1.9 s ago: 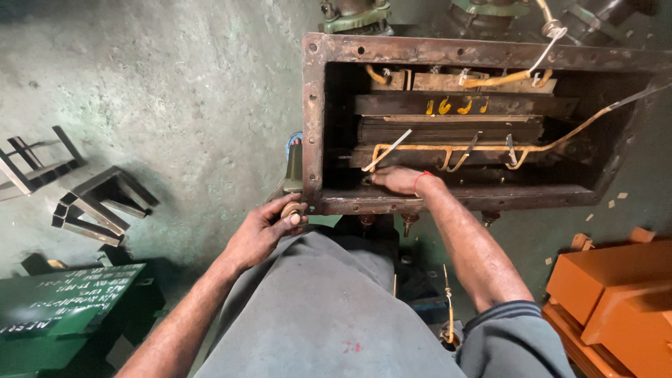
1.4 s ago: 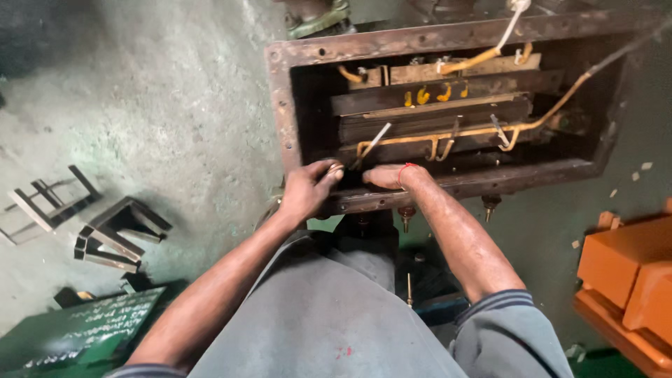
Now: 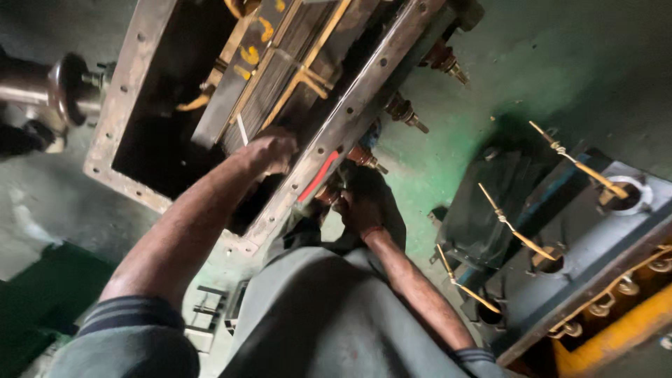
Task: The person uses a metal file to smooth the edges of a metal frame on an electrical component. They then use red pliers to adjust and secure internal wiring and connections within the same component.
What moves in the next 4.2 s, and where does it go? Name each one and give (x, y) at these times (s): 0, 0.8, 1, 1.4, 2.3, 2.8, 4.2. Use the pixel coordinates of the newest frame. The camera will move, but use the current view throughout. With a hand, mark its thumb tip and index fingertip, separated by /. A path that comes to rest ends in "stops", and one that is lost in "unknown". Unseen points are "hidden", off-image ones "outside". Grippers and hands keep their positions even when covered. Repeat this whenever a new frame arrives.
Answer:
left hand: (290, 156)/(291, 155) (279, 174)/(266, 169) (280, 173)/(271, 166) (283, 171)/(280, 162) (279, 170)/(270, 164) stops
right hand: (337, 206)/(338, 197) (340, 214)/(344, 207) (345, 209)/(343, 206) (352, 205)/(344, 206) (356, 209)/(350, 210) (355, 211)/(352, 209) (352, 206)/(353, 208)

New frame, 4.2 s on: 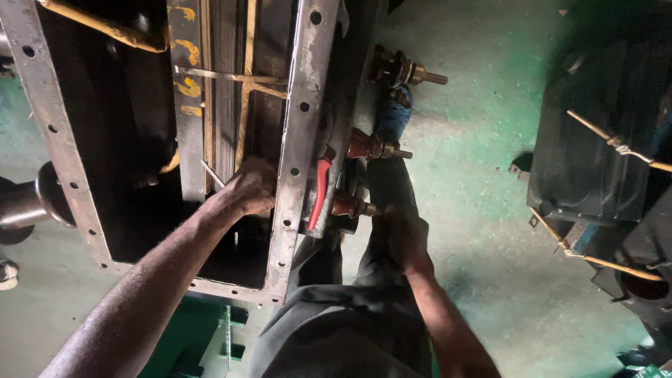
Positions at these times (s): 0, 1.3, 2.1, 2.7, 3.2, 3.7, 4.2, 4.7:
left hand: (290, 197)/(283, 192) (289, 198)/(286, 194) (295, 200)/(295, 193) (296, 185)/(308, 195) (297, 193)/(306, 196) (298, 205)/(305, 202) (298, 200)/(309, 199) (303, 202)/(310, 212)
right hand: (388, 208)/(391, 209) (388, 214)/(385, 212) (388, 211)/(385, 208) (391, 213)/(388, 214) (387, 207)/(380, 218) stops

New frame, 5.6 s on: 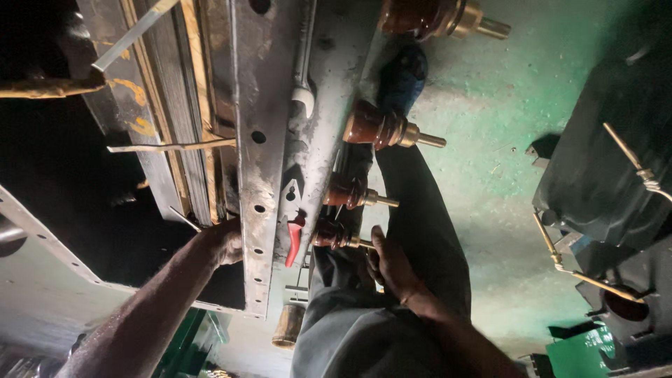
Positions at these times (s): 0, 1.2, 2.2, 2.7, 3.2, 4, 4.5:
left hand: (275, 232)/(283, 233) (274, 226)/(281, 231) (286, 227)/(292, 235) (282, 225)/(289, 231) (255, 222)/(291, 234) (216, 336)/(194, 289) (249, 313)/(246, 314)
right hand: (372, 236)/(373, 264) (373, 233)/(375, 257) (373, 232)/(372, 254) (370, 238)/(367, 251) (389, 232)/(386, 230) (370, 248)/(370, 232) (350, 247)/(351, 229)

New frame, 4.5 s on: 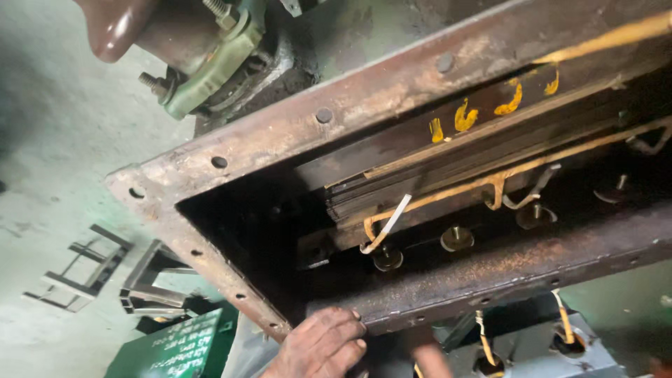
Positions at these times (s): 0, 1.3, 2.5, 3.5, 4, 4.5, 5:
left hand: (359, 345)/(353, 345) (411, 348)/(401, 249) (363, 315)/(363, 256) (372, 285)/(380, 240) unknown
right hand: (387, 297)/(397, 282) (363, 293)/(371, 278) (374, 279)/(384, 271) (397, 284)/(394, 267) unknown

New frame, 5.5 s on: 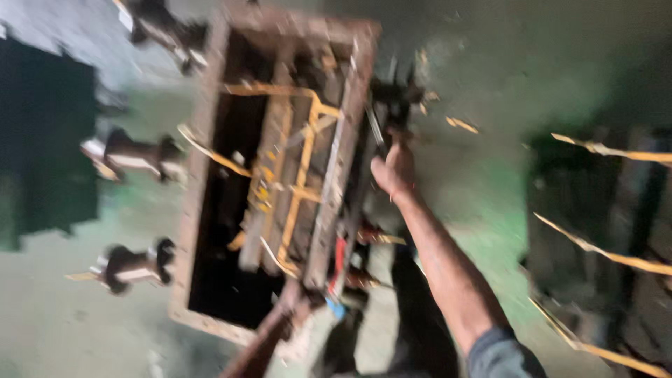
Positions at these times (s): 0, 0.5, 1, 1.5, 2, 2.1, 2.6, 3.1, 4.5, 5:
steel open-ended spanner: (376, 130) (401, 351) (381, 315) (368, 318) (385, 266) (381, 288) (375, 309) (398, 257) (396, 249) (381, 299)
right hand: (380, 154)/(392, 125) (397, 354)/(402, 341) (375, 343)/(379, 332) (363, 335)/(364, 325) (391, 234)/(391, 231) (384, 262)/(384, 260) (362, 333)/(365, 332) (414, 209)/(412, 205) (409, 201)/(408, 197) (380, 307)/(381, 299)

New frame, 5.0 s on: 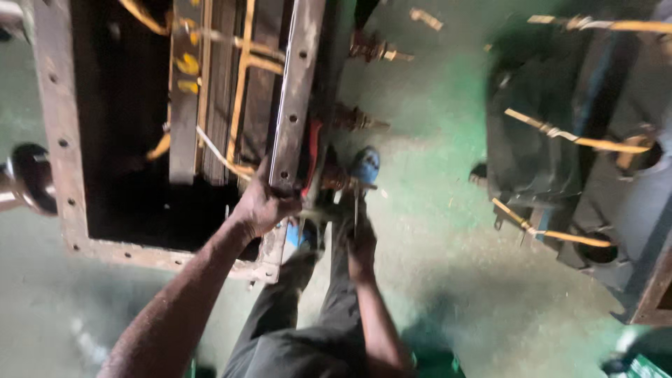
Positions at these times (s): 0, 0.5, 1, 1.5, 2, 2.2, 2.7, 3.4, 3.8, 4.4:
steel open-ended spanner: (356, 212) (353, 213) (369, 181) (386, 162) (402, 144) (391, 148) (373, 156) (387, 104) (354, 169) (362, 162)
left hand: (299, 206)/(292, 162) (297, 204)/(291, 164) (304, 208)/(287, 153) (304, 195)/(279, 139) (321, 100)/(320, 92) (313, 104)/(312, 98) (317, 105)/(316, 93) (319, 106)/(314, 98) (317, 110)/(315, 97) (305, 121)/(305, 119)
right hand: (356, 220)/(356, 212) (348, 263)/(352, 250) (385, 210)/(371, 215) (385, 101)/(386, 111) (427, 165)/(422, 160) (393, 175)/(396, 165) (372, 177)/(375, 164) (421, 24)/(414, 16) (362, 170)/(358, 177) (359, 166)/(362, 154)

